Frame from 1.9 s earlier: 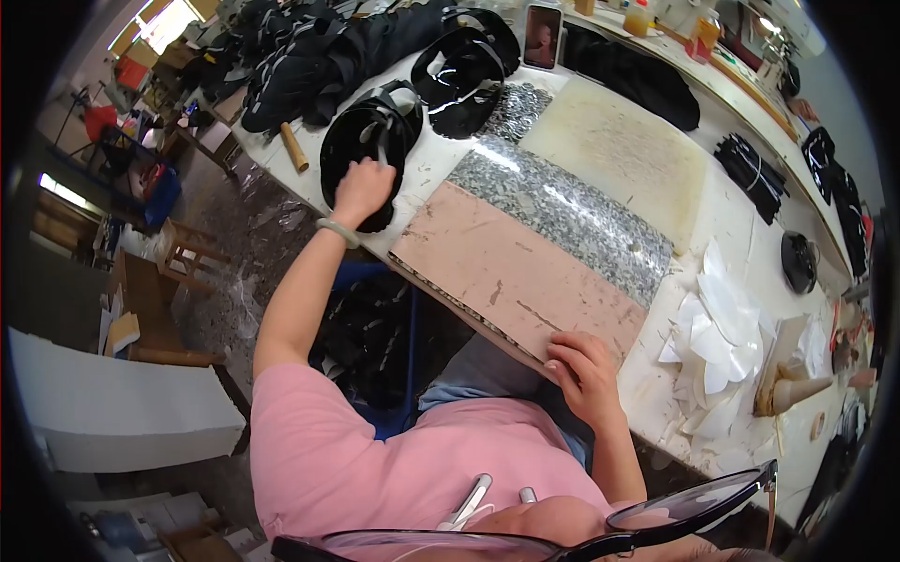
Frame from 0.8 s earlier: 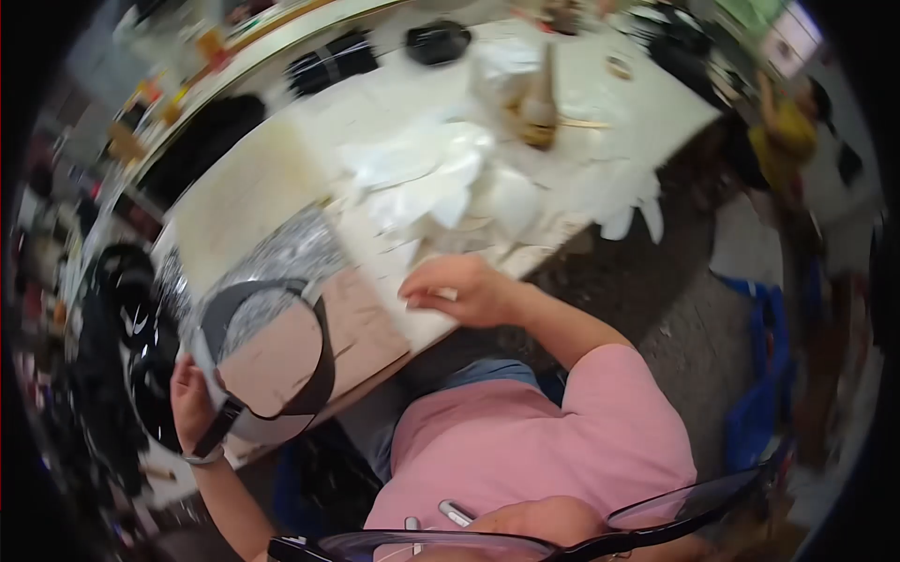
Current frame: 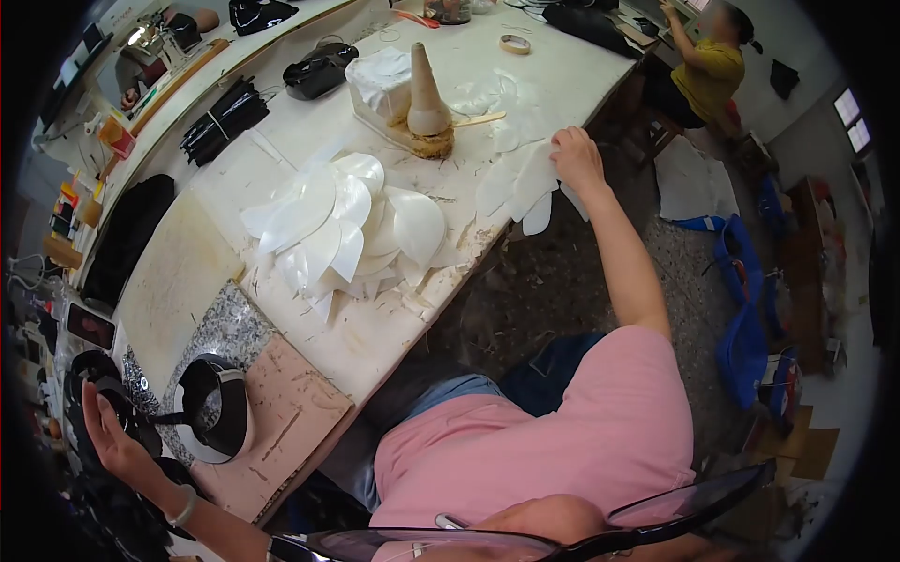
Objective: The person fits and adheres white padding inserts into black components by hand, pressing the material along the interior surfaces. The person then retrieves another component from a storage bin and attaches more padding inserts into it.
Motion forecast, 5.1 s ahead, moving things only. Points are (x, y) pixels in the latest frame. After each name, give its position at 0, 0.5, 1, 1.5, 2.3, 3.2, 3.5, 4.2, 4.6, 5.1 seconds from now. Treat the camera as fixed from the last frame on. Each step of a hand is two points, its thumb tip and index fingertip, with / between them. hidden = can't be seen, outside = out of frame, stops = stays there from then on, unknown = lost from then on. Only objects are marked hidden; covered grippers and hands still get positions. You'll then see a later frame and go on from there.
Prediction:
glossy black shoe upper: (211, 407) (211, 407) (211, 407) (211, 390) (209, 376) (218, 408) (231, 439) (245, 461) (251, 475) (261, 480)
long white padding strip: (562, 176) (540, 199) (359, 343) (261, 382) (237, 428) (268, 466) (272, 471) (267, 491) (272, 492) (281, 487)
left hand: (97, 400)/(87, 383) (319, 362)/(315, 339) (343, 386)/(329, 363) (225, 395)/(216, 373) (238, 456)/(217, 415) (271, 482)/(263, 463) (285, 487)/(278, 475) (267, 497)/(264, 489) (279, 495)/(264, 488) (276, 485)/(266, 472)
right hand: (554, 156)/(557, 143) (532, 229)/(531, 228) (353, 334)/(337, 318) (244, 373)/(239, 341) (221, 427)/(209, 394) (245, 455)/(224, 440) (247, 467)/(221, 442) (290, 487)/(297, 475) (289, 481)/(296, 471) (285, 476)/(296, 464)

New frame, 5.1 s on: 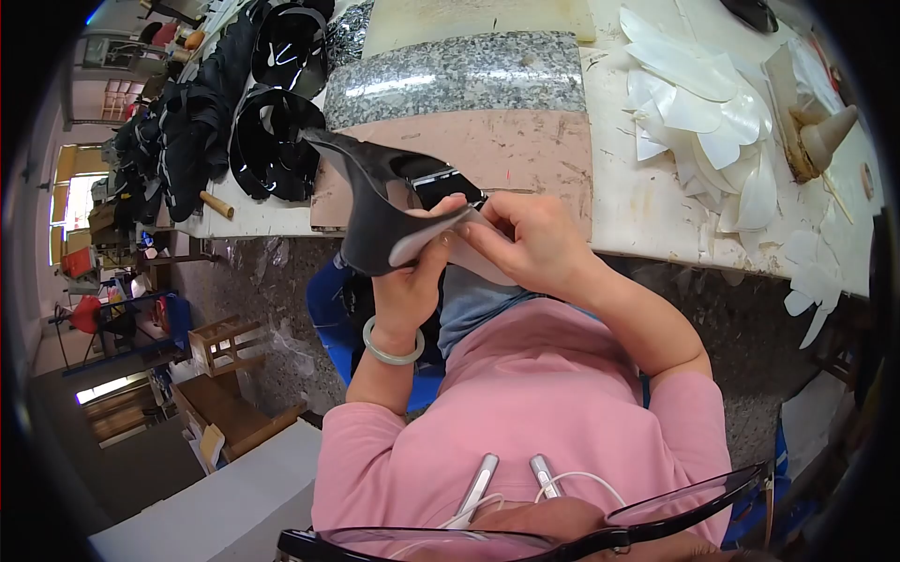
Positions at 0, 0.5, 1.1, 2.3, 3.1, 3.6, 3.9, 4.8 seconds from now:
glossy black shoe upper: (394, 204) (398, 142) (391, 178) (413, 132) (401, 145) (432, 107) (456, 106) (506, 59)
long white padding strip: (447, 236) (425, 179) (446, 177) (427, 183) (441, 168) (432, 130) hidden hidden
left hand: (443, 230)/(451, 208) (431, 168)/(423, 153) (445, 168)/(441, 145) (429, 177)/(421, 159) (444, 164)/(440, 151) (453, 124)/(445, 99) (488, 235)/(482, 183) (406, 104)/(376, 39)
right hand: (469, 232)/(490, 234) (468, 191)/(491, 157) (466, 189)/(469, 186) (475, 205)/(489, 204) (485, 173)/(495, 169) (496, 137)/(498, 123) (521, 81)/(492, 59) (579, 53)/outside

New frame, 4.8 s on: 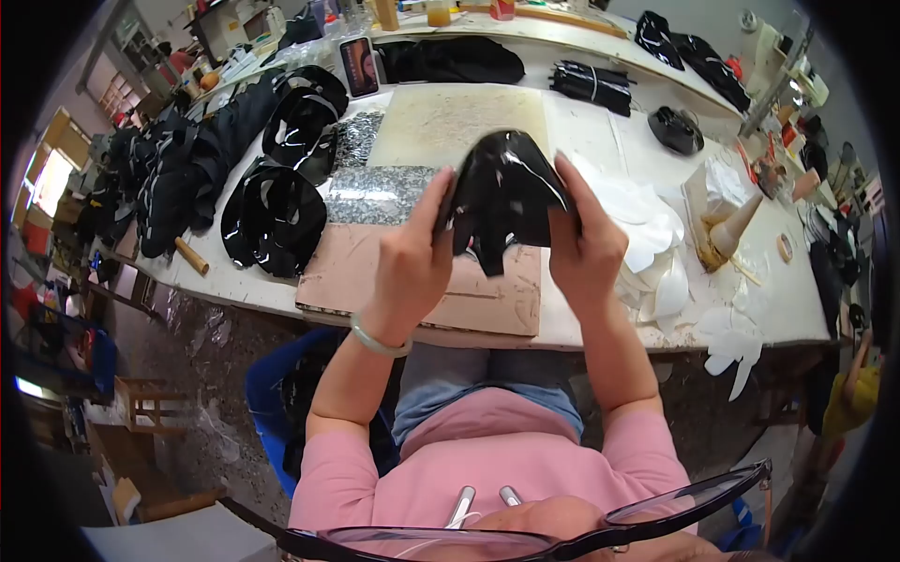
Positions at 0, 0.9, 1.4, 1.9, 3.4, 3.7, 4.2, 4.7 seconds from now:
glossy black shoe upper: (503, 197) (447, 221) stops
white half-moon padding insert: hidden hidden (648, 231) (607, 160) (466, 266) stops
left hand: (441, 215)/(438, 166) (515, 211)/(524, 179) (635, 238)/(643, 230) (609, 159)/(608, 169) (439, 262)/(434, 250) (436, 266)/(433, 260) (436, 265)/(433, 260) (425, 278)/(434, 265)
right hand: (555, 200)/(561, 157) (665, 245)/(667, 226) (661, 250)/(663, 235) (675, 248)/(675, 242) (491, 250)/(500, 248) (490, 253)/(501, 250) (490, 255)/(502, 251) (498, 253)/(510, 242)

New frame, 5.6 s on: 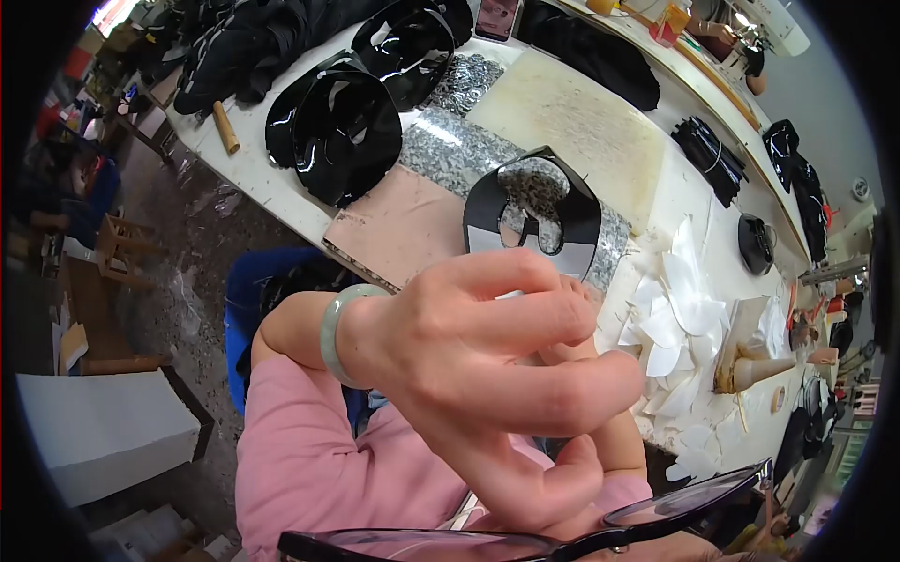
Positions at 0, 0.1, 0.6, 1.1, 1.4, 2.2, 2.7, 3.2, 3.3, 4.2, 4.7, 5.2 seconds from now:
left hand: (556, 435)/(577, 436) (547, 425)/(567, 416) (552, 187)/(562, 157) (524, 115)/(518, 80) (463, 39)/(476, 9) (497, 4)/outside (527, 13)/outside (523, 14)/outside (525, 12)/outside (486, 42)/(496, 24) unknown
right hand: (518, 319)/(531, 289) (517, 318)/(532, 288) (516, 319)/(519, 299) (537, 292)/(532, 289) (541, 290)/(534, 291) (540, 282)/(537, 280) (538, 285)/(536, 282) (537, 284)/(535, 283) (537, 283)/(536, 282) (503, 315)/(503, 287) (521, 321)/(533, 311) (664, 159)/(668, 156)

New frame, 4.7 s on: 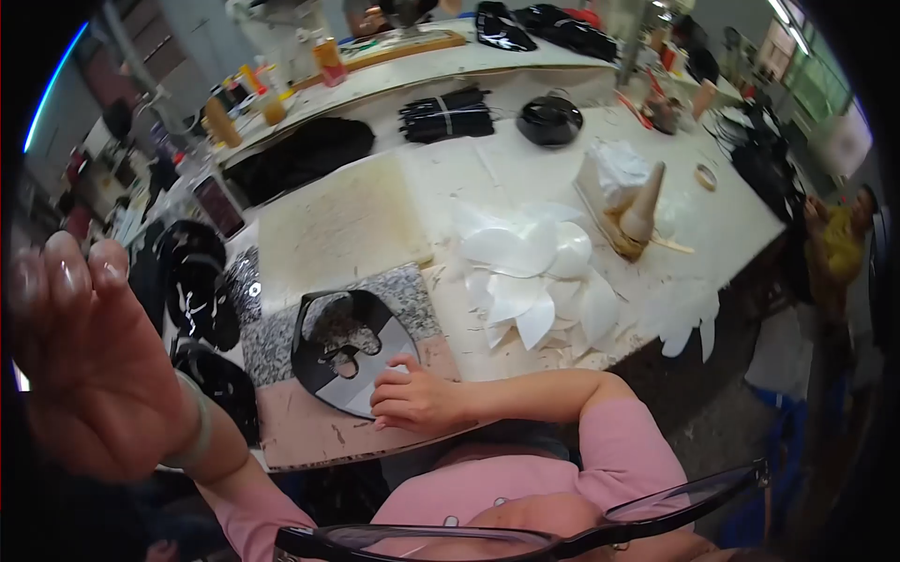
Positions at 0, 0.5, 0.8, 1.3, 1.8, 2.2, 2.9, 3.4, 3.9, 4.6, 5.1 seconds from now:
glossy black shoe upper: (354, 351) (354, 351) (354, 351) (354, 351) (354, 351) (354, 351) (354, 351) (354, 351) (354, 351) (356, 340) (292, 359)
white half-moon padding insert: (385, 388) (385, 388) (385, 388) (385, 388) (385, 388) (385, 388) (385, 388) (385, 388) (385, 388) (400, 362) (332, 312)
matte black fabric lining: hidden hidden (331, 142) (333, 142) (339, 138) (316, 147) (273, 190) (351, 361) (438, 407) (515, 427) (331, 309)
right hand: (380, 427)/(378, 415) (365, 209)/(370, 200) (360, 143)/(365, 127) (356, 132)/(364, 125) (358, 112)/(364, 109) (339, 119)/(346, 119) (247, 136)/(257, 136) (435, 324)/(445, 311) (487, 357)/(440, 337) (551, 361)/(544, 302) (271, 270)/(276, 255)

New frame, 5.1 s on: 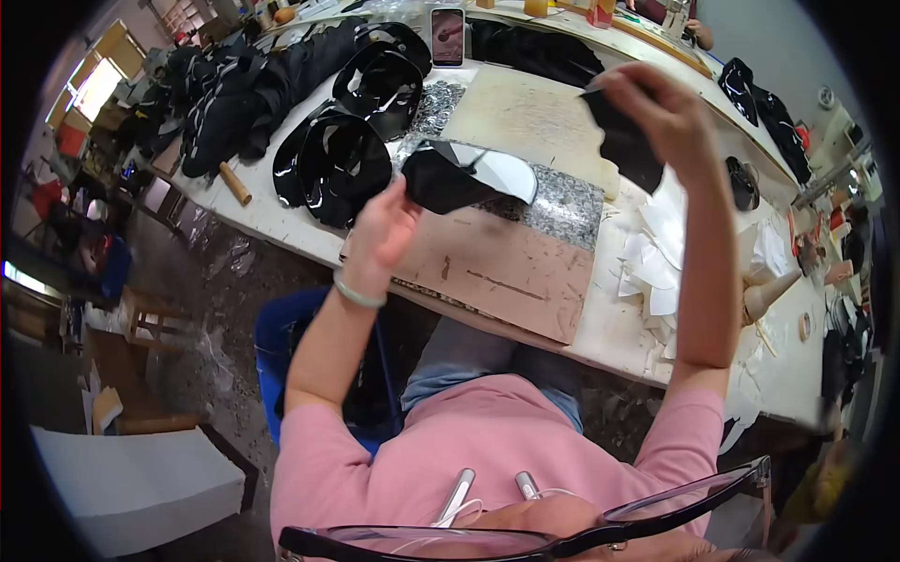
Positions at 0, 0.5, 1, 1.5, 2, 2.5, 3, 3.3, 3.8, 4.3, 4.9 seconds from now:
glossy black shoe upper: (464, 177) (546, 210) (605, 241) (597, 247) (550, 209) (509, 214) (516, 209) (525, 203) (587, 262) (549, 170) (598, 227)
matte black fabric lining: (627, 140) (560, 176) (581, 221) (597, 264) hidden hidden hidden hidden hidden hidden hidden
left hand: (400, 174)/(415, 167) (496, 235)/(508, 220) (560, 254)/(573, 222) (538, 255)/(542, 237) (504, 247)/(497, 244) outside/(236, 534) (242, 546)/(245, 519) (430, 404)/(423, 392) (554, 287)/(557, 268) (509, 189)/(524, 195) (565, 236)/(577, 243)
right hand: (609, 80)/(600, 78) (556, 238)/(549, 216) (664, 289)/(628, 238) (680, 282)/(624, 235) (576, 246)/(548, 191) (514, 267)/(509, 228) (535, 240)/(527, 187) (584, 227)/(551, 171) (624, 310)/(603, 251) (569, 220)/(566, 160) (604, 279)/(629, 224)

